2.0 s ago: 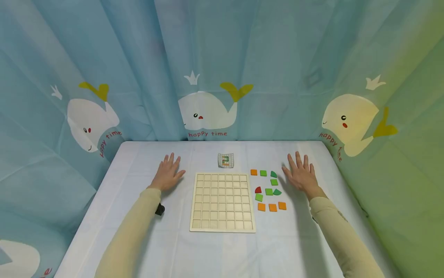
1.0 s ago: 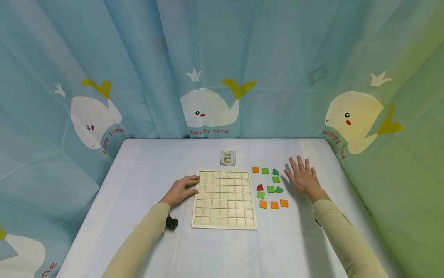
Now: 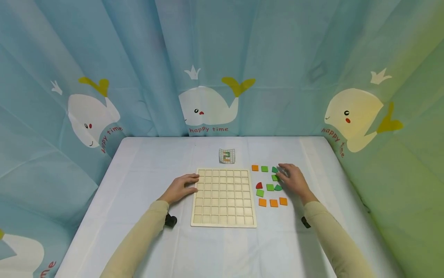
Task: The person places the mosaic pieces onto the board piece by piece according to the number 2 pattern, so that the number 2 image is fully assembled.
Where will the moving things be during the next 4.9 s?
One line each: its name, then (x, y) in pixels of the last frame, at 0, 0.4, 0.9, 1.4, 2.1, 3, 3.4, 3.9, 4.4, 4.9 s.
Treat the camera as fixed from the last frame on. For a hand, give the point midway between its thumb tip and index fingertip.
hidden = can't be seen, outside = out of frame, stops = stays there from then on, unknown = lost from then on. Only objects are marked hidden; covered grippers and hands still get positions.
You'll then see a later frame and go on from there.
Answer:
dark green quarter-circle tile: (275, 170) (274, 169) (275, 169) (275, 169) (250, 169) (229, 179) stops
right hand: (287, 170) (284, 169) (283, 169) (283, 168) (256, 169) (236, 180) (236, 179) (255, 169) (281, 166) (279, 168)

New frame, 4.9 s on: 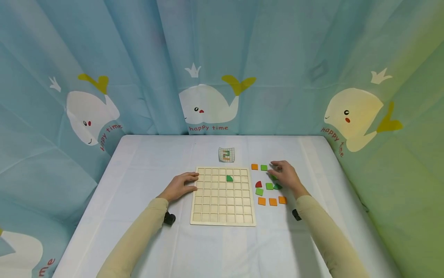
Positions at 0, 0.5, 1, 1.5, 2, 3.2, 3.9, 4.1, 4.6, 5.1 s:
light green square tile: (264, 168) (264, 167) (261, 167) (247, 176) (232, 185) stops
right hand: (279, 167) (273, 168) (271, 168) (255, 177) (241, 186) (240, 184) (280, 174) (287, 178) (285, 188) (284, 186)

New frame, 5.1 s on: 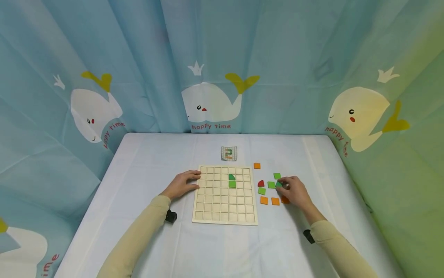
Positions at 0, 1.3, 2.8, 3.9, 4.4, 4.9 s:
dark green quarter-circle tile: (279, 185) (281, 185) (241, 181) (232, 190) stops
right hand: (287, 185) (287, 186) (248, 183) (239, 192) stops

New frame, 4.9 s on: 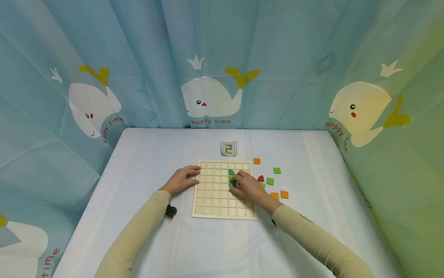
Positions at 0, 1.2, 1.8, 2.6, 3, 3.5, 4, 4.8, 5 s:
light green square tile: (277, 171) (277, 171) (276, 170) (277, 164) (254, 164) (228, 170) stops
right hand: (239, 188) (288, 156) (287, 166) (285, 165) (262, 165) (235, 171) (233, 173) stops

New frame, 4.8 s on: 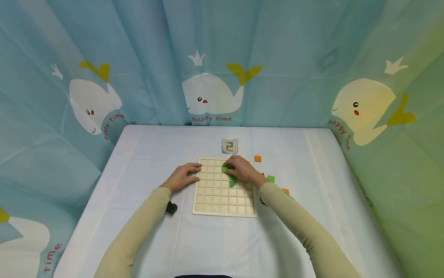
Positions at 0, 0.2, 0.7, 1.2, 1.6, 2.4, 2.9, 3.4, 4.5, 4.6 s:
orange square tile: (257, 158) (257, 158) (257, 158) (257, 159) (258, 159) (254, 157) (224, 168) (216, 169) stops
right hand: (232, 170) (233, 170) (261, 149) (267, 158) (266, 159) (261, 157) (232, 168) (224, 171) (249, 154) (258, 152)

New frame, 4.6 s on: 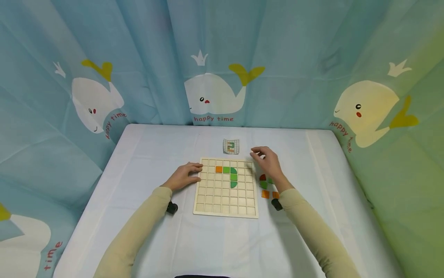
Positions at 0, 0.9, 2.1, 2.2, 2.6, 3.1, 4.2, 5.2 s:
light green square tile: (270, 181) (270, 181) (271, 175) (265, 175) (238, 179) (224, 185) stops
right hand: (259, 152) (283, 176) (279, 177) (274, 177) (247, 181) (231, 187) stops

